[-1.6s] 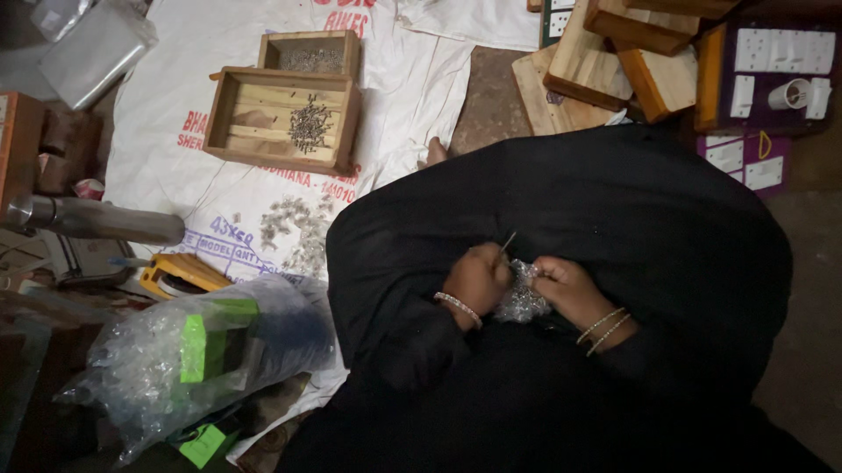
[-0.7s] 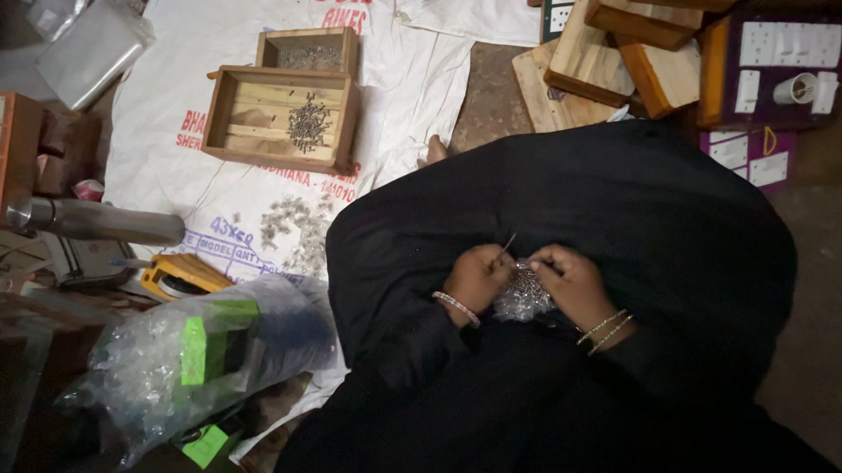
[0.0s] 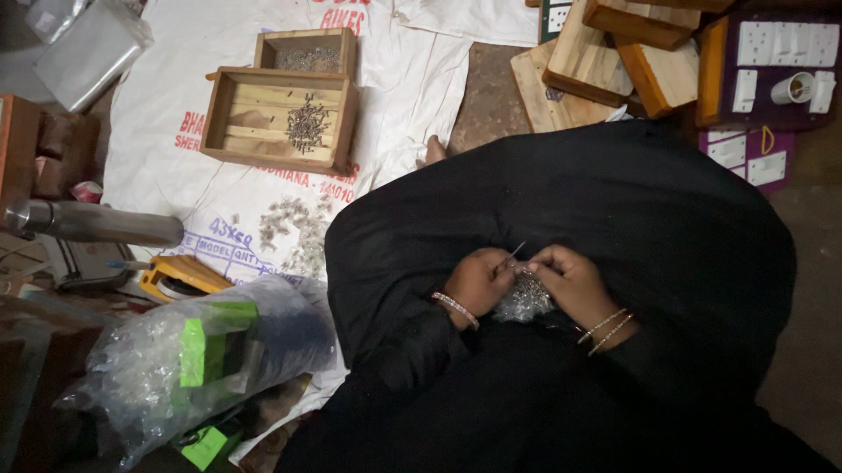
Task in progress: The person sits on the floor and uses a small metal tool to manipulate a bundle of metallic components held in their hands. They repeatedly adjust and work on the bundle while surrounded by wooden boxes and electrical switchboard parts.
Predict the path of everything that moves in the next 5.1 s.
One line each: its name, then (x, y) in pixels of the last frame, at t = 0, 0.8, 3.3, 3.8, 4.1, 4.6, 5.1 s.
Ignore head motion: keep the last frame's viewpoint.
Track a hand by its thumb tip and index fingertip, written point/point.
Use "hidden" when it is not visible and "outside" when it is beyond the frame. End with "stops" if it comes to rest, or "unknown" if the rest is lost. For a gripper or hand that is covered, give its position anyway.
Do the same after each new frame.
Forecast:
thin metal tool: (516, 251) (517, 254) (465, 244) (463, 244) (462, 243) (465, 242) (448, 230)
bundle of small shiny metallic components: (524, 297) (523, 298) (482, 292) (482, 292) (482, 292) (482, 292) (472, 291)
left hand: (514, 272)/(511, 271) (516, 273)/(515, 270) (474, 261)/(470, 270) (470, 258)/(467, 267) (470, 257)/(466, 266) (469, 261)/(477, 262) (465, 241)/(466, 248)

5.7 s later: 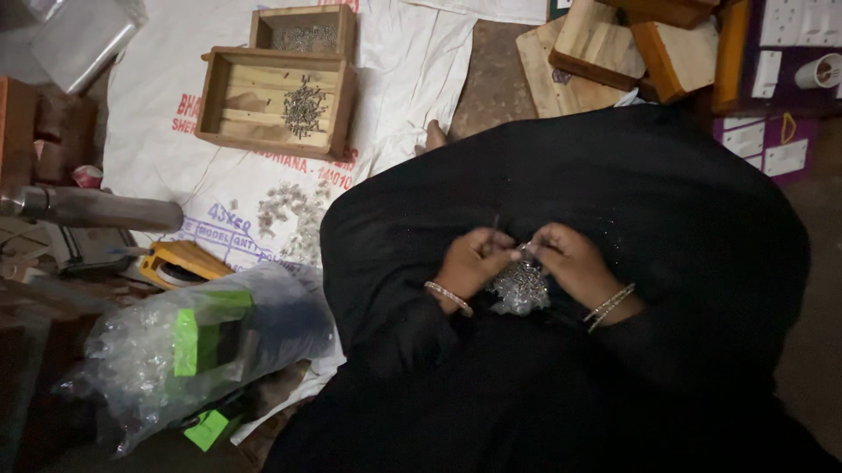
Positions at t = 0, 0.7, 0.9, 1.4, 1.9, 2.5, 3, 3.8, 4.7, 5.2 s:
thin metal tool: (495, 227) (497, 234) (494, 234) (495, 211) (514, 116) (472, 80) hidden hidden (475, 293) (479, 289)
bundle of small shiny metallic components: (520, 285) (517, 286) (519, 286) (500, 267) (500, 267) (500, 267) (500, 267) (500, 267) (470, 264) (457, 258)
left hand: (514, 255)/(510, 247) (505, 254)/(512, 255) (510, 256)/(508, 250) (511, 222)/(509, 224) (522, 131)/(523, 129) (475, 87)/(484, 104) (152, 186)/(153, 183) (92, 317)/(99, 322) (456, 308)/(465, 291) (458, 303)/(467, 295)
right hand: (528, 250)/(528, 250) (524, 245)/(520, 247) (529, 250)/(527, 251) (522, 223)/(514, 217) (532, 132)/(527, 127) (548, 130)/(547, 135) (548, 127)/(546, 135) (529, 148)/(529, 157) (512, 274)/(506, 268) (491, 279)/(491, 269)

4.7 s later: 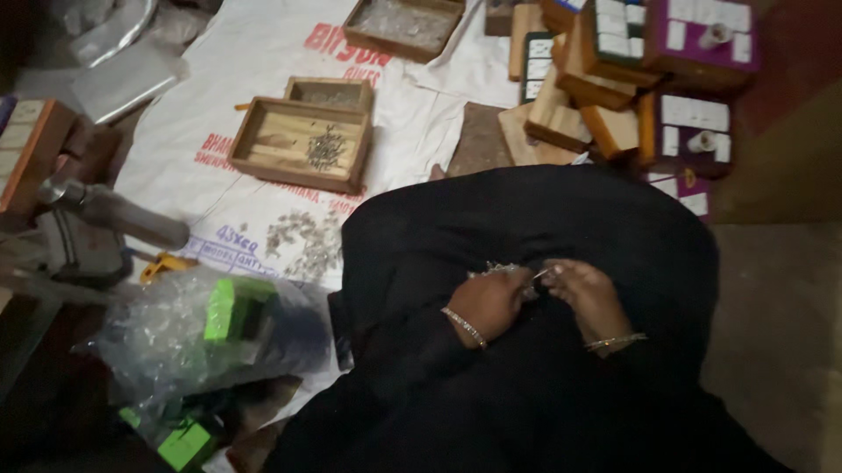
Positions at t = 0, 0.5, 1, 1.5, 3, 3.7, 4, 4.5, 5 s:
thin metal tool: (538, 275) (530, 282) (540, 276) (518, 281) (529, 288) (511, 265) stops
bundle of small shiny metallic components: (504, 276) (488, 273) (475, 274) (473, 270) (475, 272) hidden hidden hidden hidden
left hand: (521, 289)/(526, 276) (511, 295)/(516, 291) (526, 290)/(514, 282) (514, 285)/(504, 281) (529, 301)/(526, 300) (525, 275)/(519, 276) stops
right hand: (560, 269)/(550, 267) (536, 278)/(533, 272) (535, 274)/(531, 261) (517, 283)/(513, 284) (520, 291)/(520, 285) (517, 271)/(512, 267) (516, 275)/(509, 270) (510, 279)/(509, 281) (512, 275)/(507, 277)

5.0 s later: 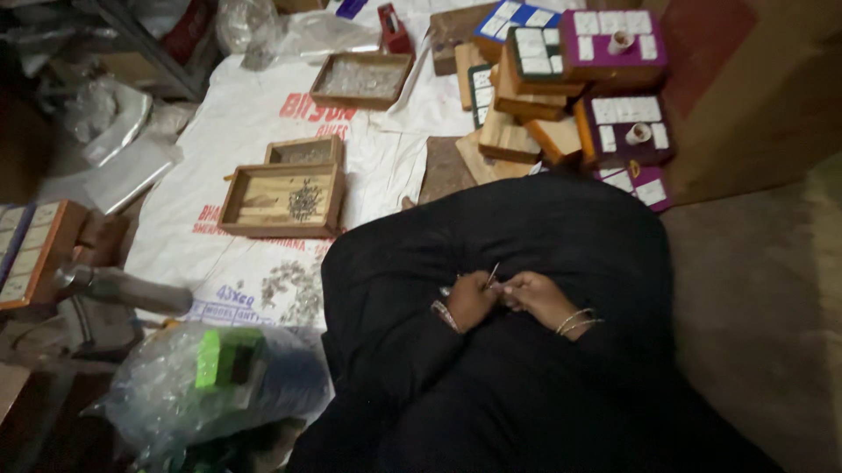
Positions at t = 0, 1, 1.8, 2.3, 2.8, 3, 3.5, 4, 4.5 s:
thin metal tool: (492, 273) (481, 270) (487, 272) (486, 274) (495, 284) (494, 285) (486, 275) (478, 266) (470, 257)
bundle of small shiny metallic components: hidden hidden hidden hidden (466, 280) (465, 281) (458, 285) (451, 283) (479, 294)
left hand: (509, 283)/(502, 284) (487, 284)/(481, 276) (492, 278)/(486, 279) (489, 278)/(486, 277) (493, 285)/(497, 283) (491, 290)/(492, 290) (497, 287)/(494, 283) (492, 283)/(480, 282) (476, 259)/(477, 264)

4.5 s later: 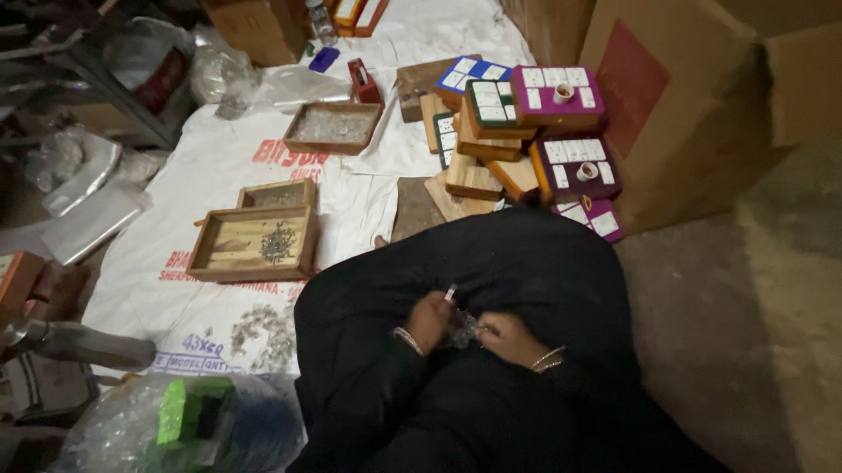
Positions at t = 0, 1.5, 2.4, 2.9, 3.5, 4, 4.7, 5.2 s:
thin metal tool: (450, 293) (456, 297) (470, 307) (430, 288) (447, 298) (461, 306) (457, 307) (455, 302)
left hand: (456, 294)/(457, 299) (475, 304)/(474, 304) (477, 316)/(472, 319) (443, 296)/(448, 291) (448, 324)/(444, 327) (465, 319)/(462, 320) (472, 315)/(459, 307) (467, 307)/(466, 312)
right hand: (468, 328)/(470, 334) (471, 305)/(465, 303) (465, 315)/(466, 317) (471, 323)/(467, 321) (482, 307)/(475, 304) (462, 315)/(461, 305) (468, 313)/(466, 315) (472, 312)/(468, 313)

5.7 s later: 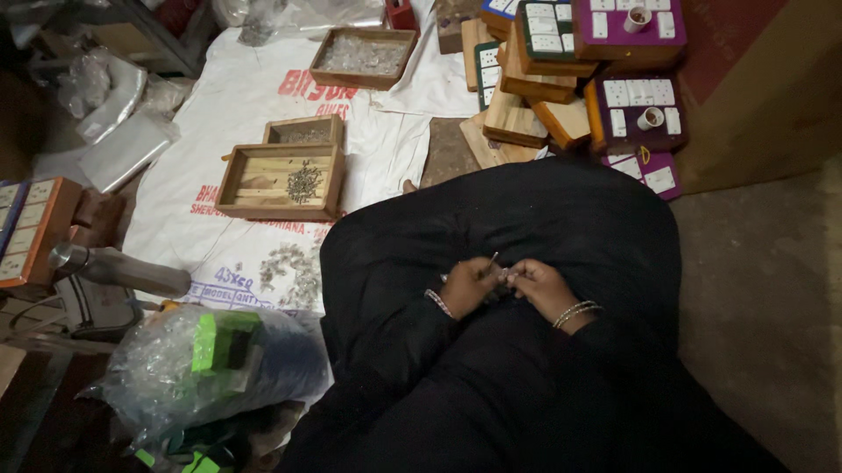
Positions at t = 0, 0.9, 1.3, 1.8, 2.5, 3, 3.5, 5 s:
thin metal tool: (492, 260) (506, 278) (493, 260) (505, 269) (506, 263) (503, 265) (500, 267) (493, 256)
bundle of small shiny metallic components: (497, 285) (469, 269) (496, 279) (471, 267) (463, 269) (485, 280) hidden hidden
left hand: (509, 271)/(507, 272) (508, 282)/(505, 281) (495, 272)/(491, 268) (501, 273)/(500, 274) (505, 266)/(500, 269) (470, 254)/(460, 252) (507, 273)/(502, 269) (509, 266)/(506, 269)
right hand: (504, 274)/(501, 274) (499, 281)/(496, 280) (506, 264)/(503, 265) (509, 255)/(503, 259) (508, 260)/(504, 242) (488, 293)/(490, 296) (498, 278)/(492, 276) (503, 261)/(498, 259)

